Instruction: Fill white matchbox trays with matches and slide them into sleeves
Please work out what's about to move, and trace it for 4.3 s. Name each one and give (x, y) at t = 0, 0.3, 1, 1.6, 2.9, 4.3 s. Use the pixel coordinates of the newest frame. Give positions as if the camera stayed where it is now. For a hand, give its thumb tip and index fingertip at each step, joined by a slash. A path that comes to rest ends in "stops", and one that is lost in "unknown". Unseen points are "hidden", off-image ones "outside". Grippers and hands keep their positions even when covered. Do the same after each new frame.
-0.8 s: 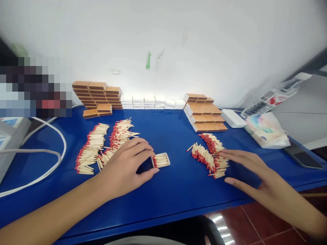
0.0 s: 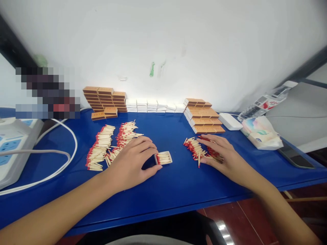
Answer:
white matchbox tray with matches: (163, 159) (163, 158) (161, 154) (157, 145) stops
pinch of red-tipped matches: hidden hidden (185, 137) (170, 140) (170, 147) hidden
left hand: (160, 164)/(158, 156) (160, 163)/(158, 156) (158, 160)/(157, 152) (153, 148)/(152, 143) stops
right hand: (201, 158)/(196, 141) (195, 153)/(191, 138) (188, 137)/(193, 139) (174, 141)/(177, 143) (175, 143)/(179, 148) (180, 130)/(178, 131)

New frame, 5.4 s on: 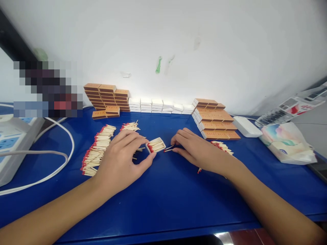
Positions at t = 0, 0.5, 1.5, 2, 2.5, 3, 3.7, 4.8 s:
white matchbox tray with matches: (156, 146) (159, 151) (161, 157) (160, 157) (156, 148) (155, 149) (160, 154) (162, 158)
pinch of red-tipped matches: hidden hidden (193, 141) (189, 136) (174, 147) (174, 150) (162, 154) hidden
left hand: (153, 150)/(151, 145) (154, 153)/(153, 149) (157, 161)/(155, 154) (156, 161)/(155, 154) (153, 151)/(151, 148) (152, 152)/(151, 149) (156, 157)/(156, 153) (157, 163)/(156, 157)
right hand: (174, 147)/(174, 150) (176, 142)/(177, 146) (192, 138)/(197, 142) (189, 135)/(193, 139) (175, 145)/(178, 151) (177, 146)/(182, 152) (167, 153)/(168, 157) (169, 157)/(169, 158)

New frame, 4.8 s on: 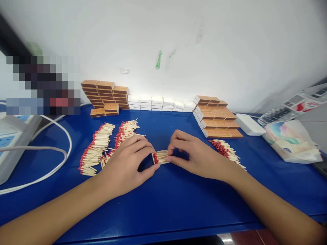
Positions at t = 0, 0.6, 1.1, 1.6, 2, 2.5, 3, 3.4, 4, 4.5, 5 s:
pinch of red-tipped matches: hidden hidden hidden (194, 141) (193, 140) (192, 139) (191, 139) (192, 139) (191, 138) (173, 147) (164, 156)
right hand: (170, 156)/(170, 157) (168, 158)/(167, 160) (171, 154)/(168, 155) (197, 140)/(201, 142) (193, 139)/(198, 143) (191, 138)/(197, 142) (191, 139)/(195, 142) (197, 140)/(201, 142) (192, 139)/(197, 142) (178, 147)/(180, 150) (170, 156)/(170, 159)

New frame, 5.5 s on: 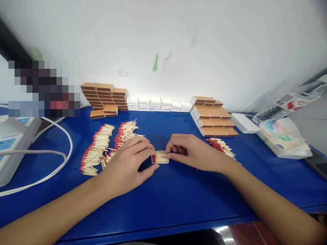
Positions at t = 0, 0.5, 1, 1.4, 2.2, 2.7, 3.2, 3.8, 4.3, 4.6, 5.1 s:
pinch of red-tipped matches: hidden hidden (190, 142) (189, 142) (188, 142) (183, 139) (182, 138) (182, 138) (166, 149) (161, 154) hidden
left hand: (158, 162)/(158, 157) (157, 161)/(157, 151) (157, 162)/(156, 155) (157, 162)/(155, 156) (157, 162)/(155, 155) (156, 161)/(154, 154) (156, 161)/(153, 154) (156, 161)/(154, 155) (156, 158)/(153, 152) (157, 160)/(155, 154) (159, 163)/(157, 157)
right hand: (167, 155)/(169, 156) (179, 138)/(181, 140) (189, 140)/(194, 142) (190, 140)/(194, 142) (187, 140)/(192, 143) (182, 138)/(186, 140) (184, 136)/(186, 140) (184, 137)/(185, 139) (171, 148)/(173, 151) (166, 154)/(166, 156) (175, 143)/(178, 145)

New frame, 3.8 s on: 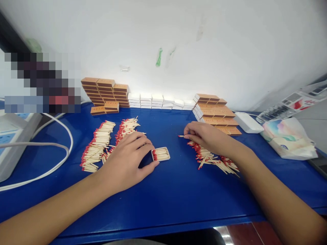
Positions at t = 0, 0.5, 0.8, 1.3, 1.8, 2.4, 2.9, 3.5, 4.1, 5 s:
pinch of red-tipped matches: (183, 136) (168, 148) (163, 152) hidden hidden hidden hidden hidden hidden hidden
pinch of red-tipped matches: hidden hidden hidden hidden (193, 138) (192, 138) (192, 138) (179, 139) (164, 153) (161, 157)
right hand: (185, 136)/(187, 138) (173, 146)/(175, 149) (167, 152)/(167, 154) (177, 141)/(180, 143) (193, 140)/(200, 142) (197, 139)/(204, 142) (192, 138)/(198, 139) (182, 139)/(185, 142) (170, 150)/(170, 153) (166, 160)/(164, 166)

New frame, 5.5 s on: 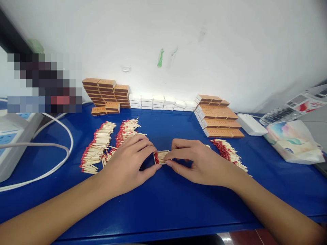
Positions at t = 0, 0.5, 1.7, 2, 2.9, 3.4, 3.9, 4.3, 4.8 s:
white matchbox tray with matches: (162, 158) (163, 159) (163, 160) (163, 160) (165, 150) (168, 146) (173, 130) (170, 135) (169, 142)
orange matchbox sleeve: (99, 110) (99, 110) (99, 110) (99, 110) (94, 107) (91, 109) (150, 132) (150, 138) (151, 141)
left hand: (159, 162)/(157, 156) (160, 162)/(161, 159) (160, 161)/(160, 149) (144, 142)/(146, 130) (101, 101)/(96, 106) (93, 110)/(84, 112) (151, 140)/(147, 129) (148, 146)/(147, 134) (146, 148)/(148, 134)
right hand: (169, 161)/(166, 168) (172, 162)/(168, 167) (169, 158)/(165, 161) (167, 174)/(164, 156) (170, 158)/(168, 151) (172, 154)/(172, 147) (175, 137)/(178, 130) (172, 142)/(174, 134) (171, 151)/(168, 139)

